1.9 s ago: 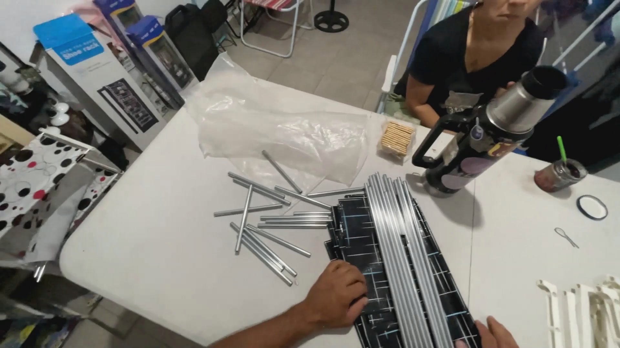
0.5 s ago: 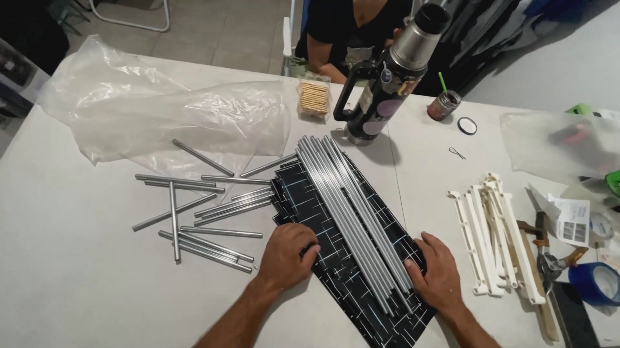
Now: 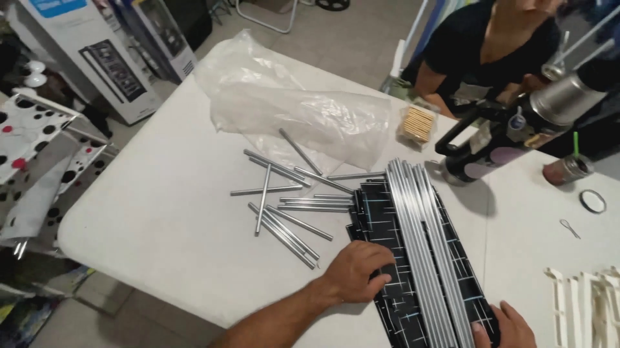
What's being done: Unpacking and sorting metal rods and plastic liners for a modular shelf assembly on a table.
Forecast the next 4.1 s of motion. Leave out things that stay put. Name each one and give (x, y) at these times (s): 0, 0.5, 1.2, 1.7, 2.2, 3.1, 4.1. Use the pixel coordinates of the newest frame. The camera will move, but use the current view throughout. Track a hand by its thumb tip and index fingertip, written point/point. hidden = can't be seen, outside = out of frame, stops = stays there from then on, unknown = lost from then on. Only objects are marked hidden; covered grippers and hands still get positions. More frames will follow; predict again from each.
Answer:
stack of large black patterned liners: (418, 271) (418, 271) (420, 289) (426, 297) (474, 315) (507, 303) (512, 280)
bundle of long metal rods: (424, 253) (424, 253) (425, 265) (435, 270) (474, 292) (511, 276) (514, 263)
left hand: (386, 280)/(395, 261) (382, 274)/(381, 266) (373, 287)/(380, 269) (376, 288)/(382, 268) (375, 287)/(374, 275) (388, 300)/(396, 284) (377, 292)/(387, 272)
right hand: (477, 324)/(494, 306) (469, 306)/(489, 291) (459, 297)/(474, 286) (474, 308)/(470, 304) (526, 341)/(546, 328) (558, 332)/(551, 313) outside/(579, 346)

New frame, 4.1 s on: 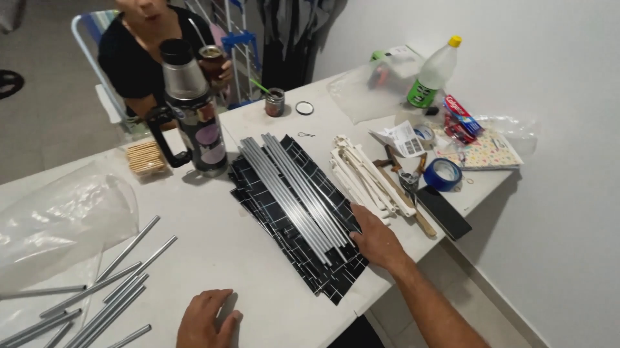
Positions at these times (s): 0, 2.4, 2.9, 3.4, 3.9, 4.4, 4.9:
bunch of short metal rods: (102, 304) (102, 304) (85, 333) (123, 328) (114, 337) (131, 329) (146, 313)
left hand: (235, 314)/(230, 291) (182, 330)/(153, 300) outside (87, 332)/(67, 322) outside outside/(122, 327) outside/(128, 314)

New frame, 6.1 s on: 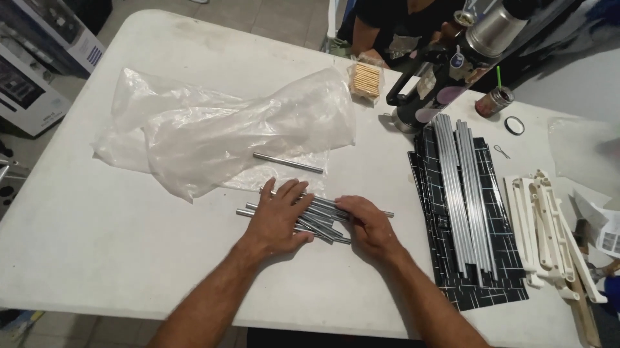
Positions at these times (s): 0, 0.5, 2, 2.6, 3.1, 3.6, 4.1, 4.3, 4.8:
short metal rod: (288, 162) (288, 162) (268, 155) hidden hidden hidden hidden hidden hidden
short metal rod: hidden hidden hidden hidden (306, 237) (306, 237) (277, 280) (302, 269) (305, 243)
clear plastic bag: (252, 133) (252, 133) (252, 133) (252, 133) (236, 124) (259, 151) (258, 161) (233, 163) (228, 154)
left hand: (315, 238)/(313, 197) (319, 243)/(315, 200) (316, 243)/(312, 200) (221, 162)/(218, 154) (178, 177)/(144, 160) (138, 165)/(87, 155) (253, 287)/(258, 284) (278, 279)/(282, 277) (76, 151)/(52, 151)
right hand: (344, 216)/(335, 207) (369, 210)/(362, 193) (287, 162)/(284, 157) (332, 206)/(330, 184) (330, 145)/(356, 126) (371, 157)/(374, 157) (358, 166)/(365, 167) (340, 178)/(345, 170) (322, 315)/(321, 289)

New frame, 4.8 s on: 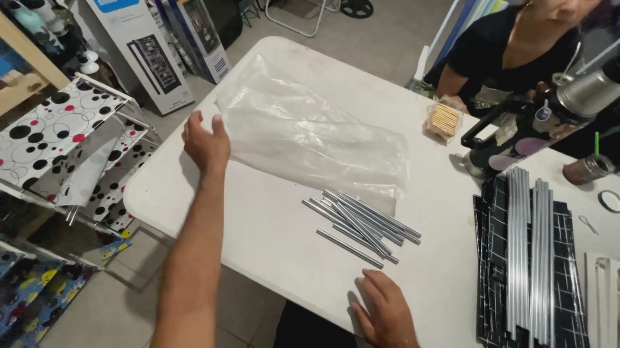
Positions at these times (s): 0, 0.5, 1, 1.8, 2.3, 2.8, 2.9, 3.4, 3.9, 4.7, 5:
bunch of short metal rods: (361, 222) (361, 222) (361, 222) (361, 222) (357, 216) (359, 217) (357, 219) (359, 222) (365, 169) (373, 199) (373, 196)
short metal rod: (382, 215) (382, 215) (382, 215) (382, 215) (398, 183) hidden hidden hidden hidden hidden hidden
clear plastic bag: (312, 147) (321, 132) (312, 132) (307, 102) stops
clear plastic bag: (271, 102) (298, 93) (298, 117) (296, 96) stops
left hand: (215, 117)/(201, 114) (260, 66)/(255, 53) (302, 107)/(289, 82) (322, 130)/(315, 100) (365, 252)/(372, 208) (355, 238)/(371, 211) (359, 232)/(369, 211) (361, 226)/(362, 222) (383, 196)/(385, 192) (372, 212)/(378, 212) (376, 213)/(372, 217)
right hand: (355, 304)/(360, 280) (346, 302)/(356, 273) (351, 279)/(355, 268) (349, 288)/(357, 267) (389, 180)/(398, 172) (381, 230)/(377, 212) (385, 227)/(379, 210) (464, 238)/(446, 204) (426, 224)/(419, 208) (361, 200)/(370, 182) (360, 196)/(379, 160)

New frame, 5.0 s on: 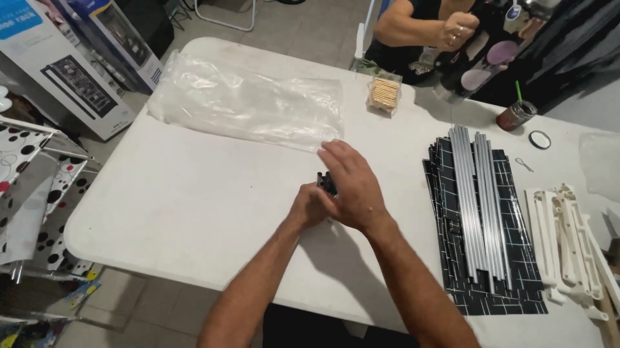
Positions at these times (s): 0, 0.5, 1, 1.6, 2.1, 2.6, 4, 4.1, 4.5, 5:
bundle of long metal rods: (479, 206) (479, 206) (479, 206) (479, 206) (479, 206) (479, 206) (501, 194) (502, 192) (510, 191) (514, 199)
bunch of short metal rods: (326, 185) (260, 102) (248, 106) (243, 113) stops
left hand: (335, 200)/(332, 205) (252, 125)/(251, 114) (253, 116)/(232, 102) (344, 264)/(333, 228) outside/(420, 302) (413, 322)/(413, 307) (495, 293)/(469, 271) (487, 255)/(483, 237) (467, 225)/(462, 222) (466, 232)/(462, 231)
right hand: (310, 189)/(319, 151) (348, 249)/(357, 215) (356, 267)/(366, 239) (377, 272)/(394, 241) outside/(471, 309) (464, 311)/(461, 303) (502, 245)/(518, 231) (502, 246)/(518, 231) (499, 246)/(516, 231) (501, 250)/(515, 234)

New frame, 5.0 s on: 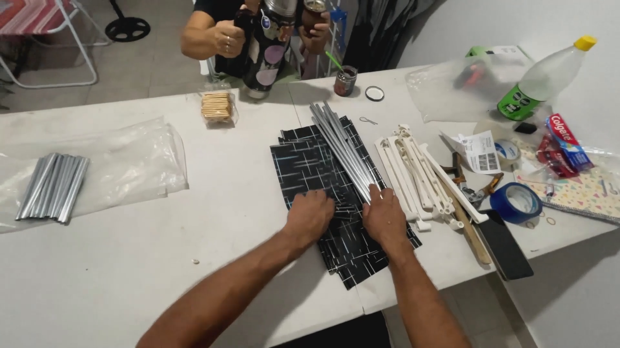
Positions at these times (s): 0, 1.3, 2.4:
bundle of long metal rods: (349, 159) (254, 198) (254, 198)
stack of small black and grey liners: (305, 179) (203, 296) (199, 292)
left hand: (326, 207)/(324, 207) (134, 328)/(119, 297) (181, 286)/(126, 253)
right hand: (366, 206)/(372, 187) (337, 212)/(342, 188) (239, 286)/(236, 271)

